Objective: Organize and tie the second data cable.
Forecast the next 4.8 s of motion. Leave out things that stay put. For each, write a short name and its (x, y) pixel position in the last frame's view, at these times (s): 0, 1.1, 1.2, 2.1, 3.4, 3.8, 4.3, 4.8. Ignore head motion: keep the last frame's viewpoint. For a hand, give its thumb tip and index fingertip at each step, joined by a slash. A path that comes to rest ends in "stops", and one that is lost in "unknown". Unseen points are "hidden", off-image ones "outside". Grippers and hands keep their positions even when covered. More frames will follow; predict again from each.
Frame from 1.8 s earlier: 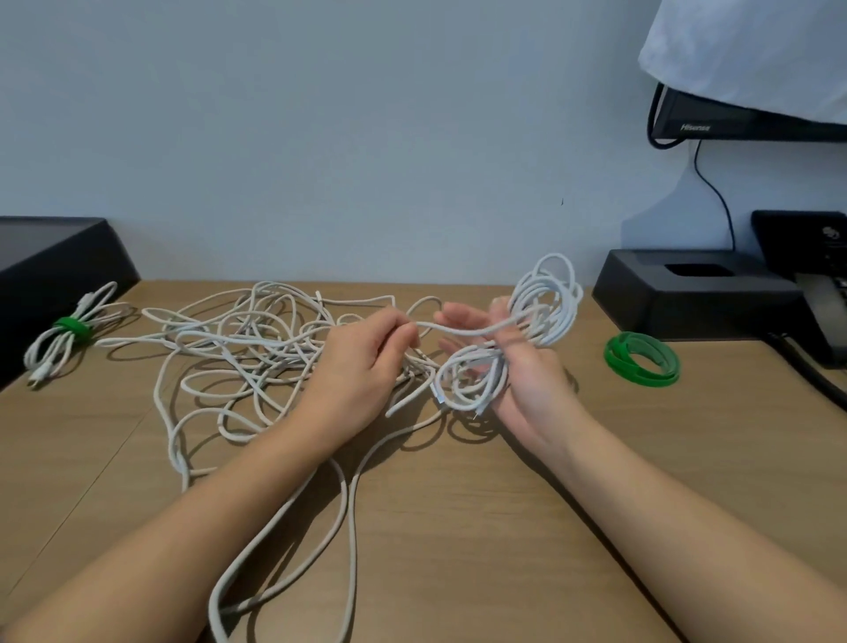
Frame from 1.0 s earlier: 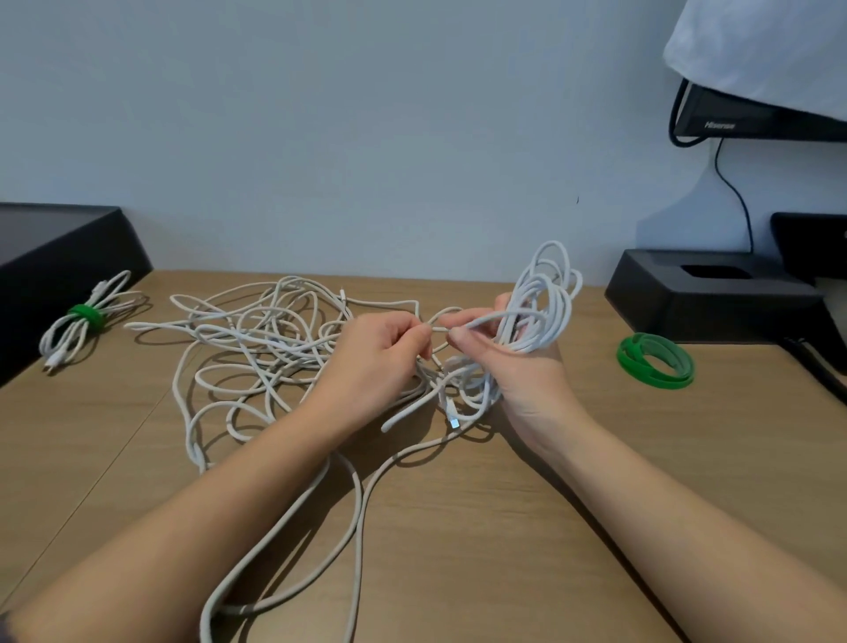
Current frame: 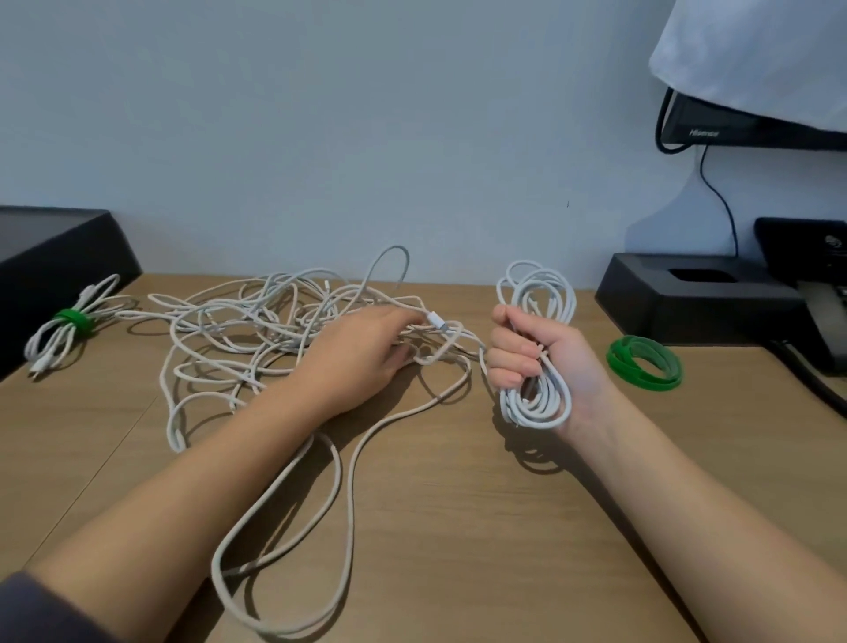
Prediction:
coiled white data cable: (536, 345) (548, 336) (548, 338) (536, 334) (599, 302) (486, 374) (471, 405) (493, 367)
tangled pile of white cables: (271, 334) (252, 315) (247, 316) (226, 339) stops
left hand: (412, 343)/(426, 310) (377, 301)/(386, 278) (361, 310)/(381, 280) (428, 381)/(444, 327) (399, 346)/(391, 347) (416, 316)/(389, 314) (423, 321)/(383, 318) (401, 310)/(399, 314)
right hand: (500, 308)/(503, 319) (505, 307)/(491, 307) (506, 312)/(492, 309) (507, 291)/(514, 317) (560, 287)/(577, 292) (433, 350)/(453, 384) (433, 346)/(427, 415) (444, 352)/(473, 377)

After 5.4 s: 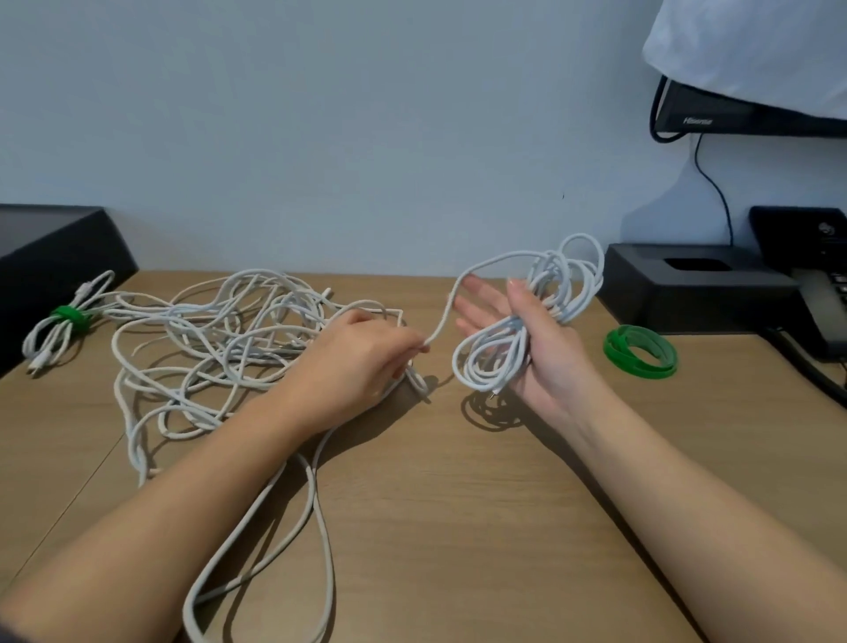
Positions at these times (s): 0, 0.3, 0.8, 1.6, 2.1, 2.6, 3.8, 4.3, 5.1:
coiled white data cable: (527, 318) (529, 316) (531, 344) (524, 340) (475, 373) (545, 331) (520, 310) (520, 324) (467, 377)
tangled pile of white cables: (225, 342) (225, 342) (217, 336) (226, 341) (242, 343) (218, 337) stops
left hand: (411, 345)/(424, 349) (428, 375)/(428, 374) (314, 320)/(339, 299) (405, 338)/(402, 341) (418, 337)/(399, 331) (349, 324)/(351, 264) (472, 344)/(466, 367) (493, 367)/(454, 357) (412, 328)/(418, 314)
right hand: (505, 283)/(472, 282) (502, 280)/(488, 285) (480, 320)/(505, 338) (473, 336)/(474, 332) (422, 376)/(441, 387) (506, 292)/(493, 285) (486, 283)/(470, 306) (490, 274)/(516, 310) (429, 408)/(443, 399)

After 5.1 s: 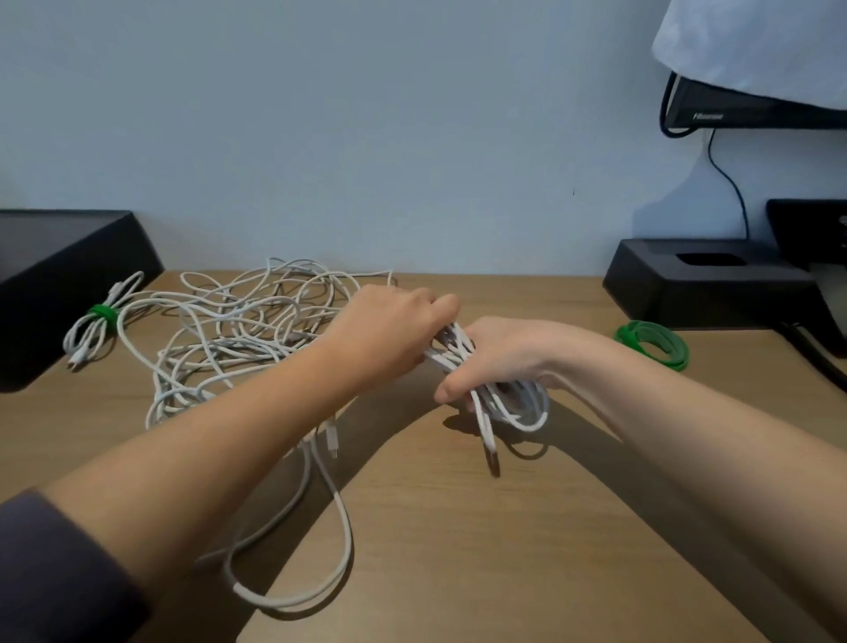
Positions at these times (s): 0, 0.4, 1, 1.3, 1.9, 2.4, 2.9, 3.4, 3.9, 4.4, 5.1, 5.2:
coiled white data cable: (476, 371) (457, 345) (460, 325) (482, 353) (518, 337) (513, 323) (535, 326) (537, 338) (491, 354) (557, 319) (523, 334) (521, 336)
tangled pile of white cables: (238, 331) (238, 331) (238, 331) (238, 331) (238, 331) (270, 343) (283, 350) (299, 349) (320, 351) (335, 333) (327, 335) (328, 330)
left hand: (423, 325)/(429, 311) (397, 313)/(409, 291) (425, 307)/(423, 302) (453, 310)/(453, 309) (416, 312)/(411, 312) (439, 331)/(428, 344) (405, 343)/(418, 327) (398, 345)/(381, 345) (429, 325)/(420, 320) (386, 340)/(404, 281) (380, 397)/(366, 341) (376, 381)/(369, 339)
right hand: (439, 401)/(453, 392) (451, 386)/(461, 378) (469, 358)/(476, 360) (470, 397)/(490, 399) (476, 318)/(506, 344) (470, 304)/(460, 307) (498, 293)/(513, 328) (498, 316)/(504, 331) (447, 361)/(446, 371) (516, 295)/(504, 301) (480, 314)/(474, 324) (480, 317)/(473, 324)

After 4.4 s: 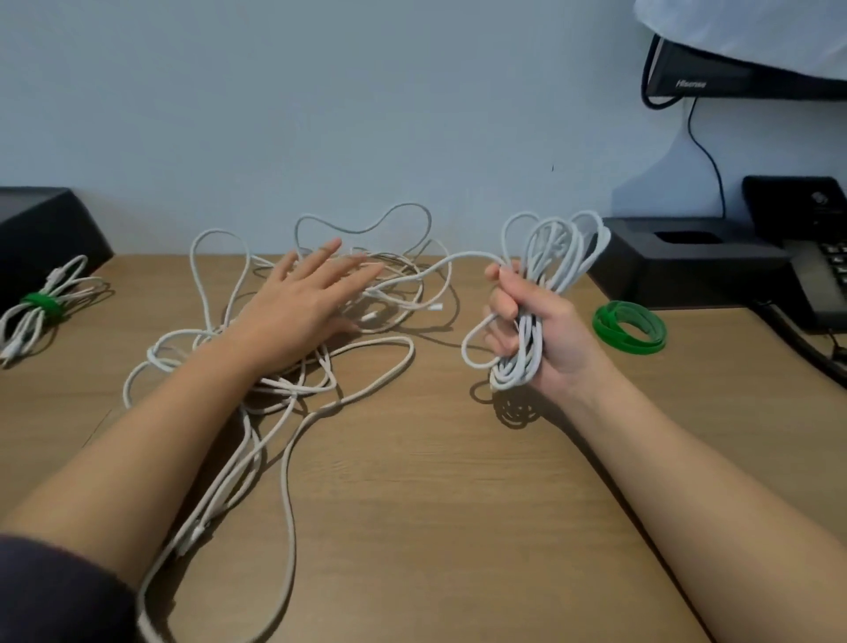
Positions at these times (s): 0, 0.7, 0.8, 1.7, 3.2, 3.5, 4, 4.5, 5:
coiled white data cable: (536, 298) (501, 315) (499, 317) (516, 318) (522, 319) (527, 316) (539, 313) (561, 298) (541, 308)
tangled pile of white cables: (298, 318) (290, 316) (292, 310) (313, 282) (326, 294) (327, 292) (327, 288) (333, 300) (333, 300)
left hand: (358, 325)/(376, 262) (351, 386)/(336, 326) (347, 368)/(339, 324) (410, 315)/(415, 270) (394, 325)/(378, 273) (360, 296)/(338, 293) (371, 290)/(384, 263) (286, 267)/(303, 287) (352, 282)/(356, 266)
right hand: (493, 273)/(481, 279) (456, 295)/(450, 306) (456, 298)/(449, 305) (468, 303)/(453, 302) (480, 297)/(465, 298) (482, 295)/(468, 296) (495, 288)/(481, 288) (528, 267)/(520, 269) (494, 286)/(480, 291)

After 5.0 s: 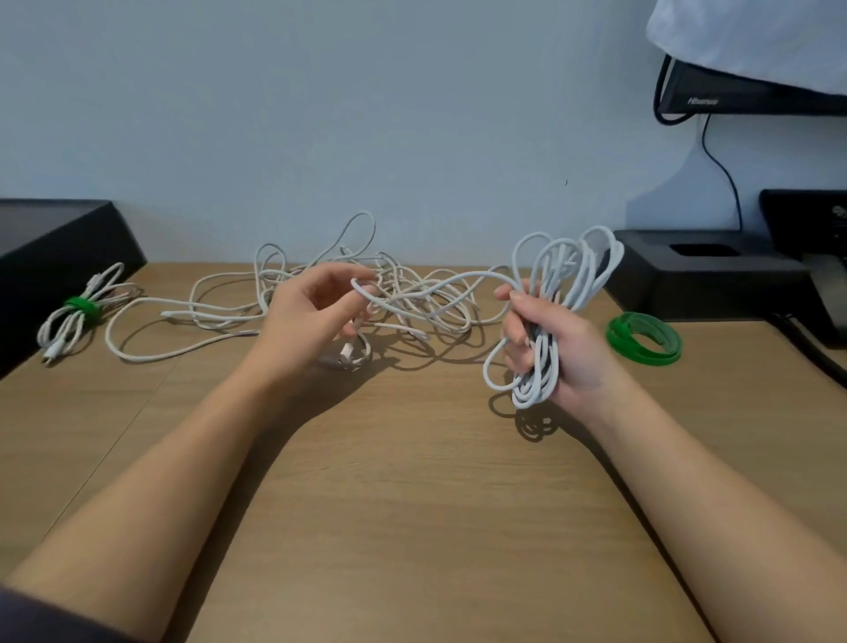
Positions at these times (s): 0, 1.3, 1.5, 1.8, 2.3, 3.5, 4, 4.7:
coiled white data cable: (553, 318) (558, 290) (546, 300) (547, 305) (536, 300) (520, 325) (530, 304) (565, 302)
left hand: (371, 291)/(375, 276) (294, 290)/(295, 271) (329, 280)/(314, 290) (308, 297)/(298, 321) (418, 237)/(416, 345) (344, 278)/(309, 260) (306, 243)/(319, 254) (373, 256)/(366, 249)
right hand: (507, 296)/(493, 301) (539, 278)/(541, 303) (519, 288)/(523, 312) (500, 300)/(503, 299) (494, 300)/(502, 300) (473, 314)/(484, 335) (501, 309)/(502, 304) (535, 283)/(529, 308)

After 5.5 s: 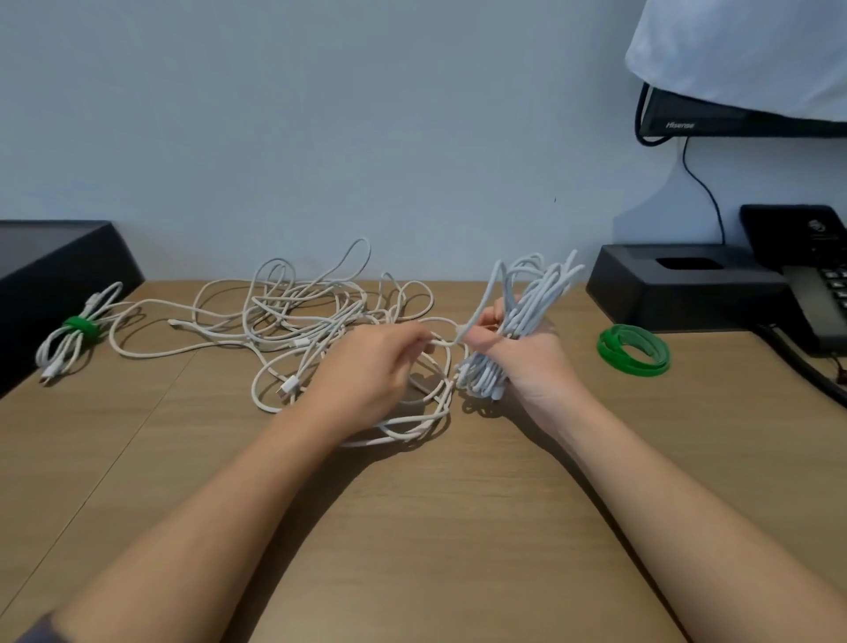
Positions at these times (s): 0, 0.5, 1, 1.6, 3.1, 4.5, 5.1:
coiled white data cable: (516, 322) (522, 320) (543, 328) (499, 351) (535, 332) (490, 365) (508, 347)
left hand: (423, 337)/(434, 341) (449, 361)/(470, 364) (392, 364)/(376, 366) (405, 313)/(415, 327) (454, 368)/(445, 375) (430, 293)/(413, 302) (431, 348)/(412, 351)
right hand: (457, 336)/(476, 330) (471, 317)/(483, 306) (502, 294)/(520, 322) (455, 331)/(427, 342) (491, 309)/(484, 308) (438, 356)/(454, 370) (470, 312)/(480, 330)

